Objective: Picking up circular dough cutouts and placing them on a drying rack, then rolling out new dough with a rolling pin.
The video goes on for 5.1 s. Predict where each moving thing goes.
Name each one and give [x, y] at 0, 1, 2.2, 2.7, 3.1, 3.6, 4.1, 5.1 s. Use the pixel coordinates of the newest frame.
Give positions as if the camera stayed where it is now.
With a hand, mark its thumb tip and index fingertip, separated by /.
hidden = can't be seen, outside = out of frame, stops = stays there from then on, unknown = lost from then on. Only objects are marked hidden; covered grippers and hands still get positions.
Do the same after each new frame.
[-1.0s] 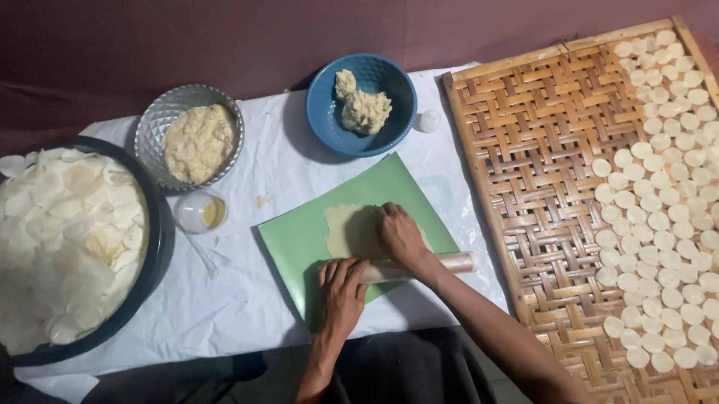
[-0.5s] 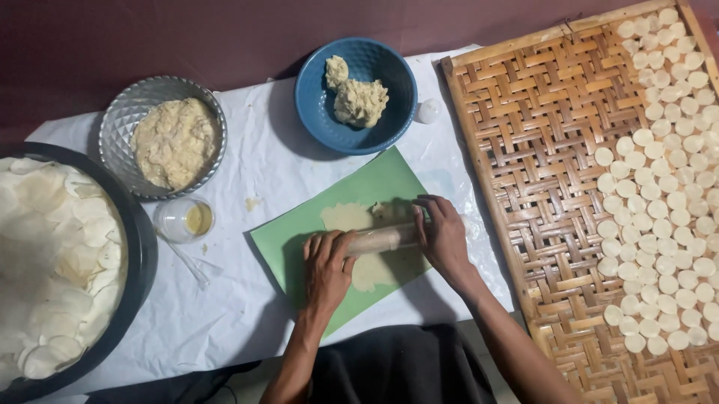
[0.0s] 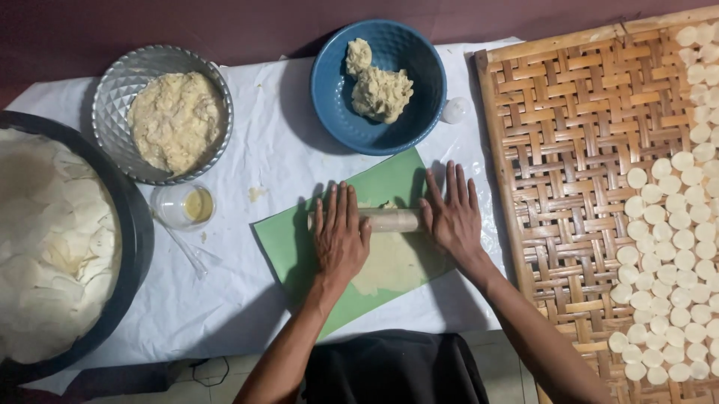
wooden rolling pin: [391, 220] [394, 220] [402, 214] [403, 184] [439, 261] [416, 242] [415, 219] [417, 231]
green plastic mat: [359, 241] [364, 256] [371, 279] [379, 275] [388, 256] stops
flattened dough sheet: [382, 247] [388, 263] [393, 276] [405, 275] [415, 271] [415, 268] [411, 260] [418, 270]
left hand: [368, 216]/[353, 187] [349, 189]/[328, 163] [313, 157]/[307, 140] [384, 213]/[361, 201] [408, 285]/[392, 260] [386, 228]/[376, 199] [385, 193]/[362, 169] [381, 203]/[341, 181]
right hand: [421, 200]/[427, 170] [422, 175]/[434, 161] [457, 236]/[464, 225] [467, 234]/[469, 239] [498, 246]/[512, 233] [439, 215]/[448, 178] [435, 180]/[459, 143] [450, 192]/[471, 163]

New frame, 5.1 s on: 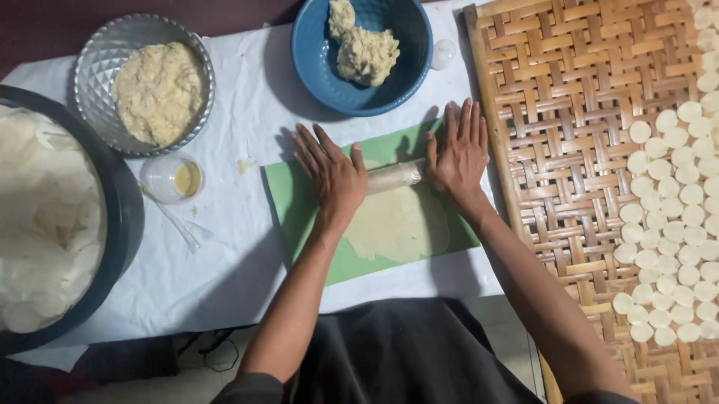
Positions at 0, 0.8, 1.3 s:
wooden rolling pin: [394, 176] [406, 185] [408, 203]
left hand: [357, 149]/[315, 126] [367, 178]/[335, 149] [362, 202]/[339, 171]
right hand: [426, 136]/[447, 105] [428, 166]/[441, 129] [413, 166]/[427, 126]

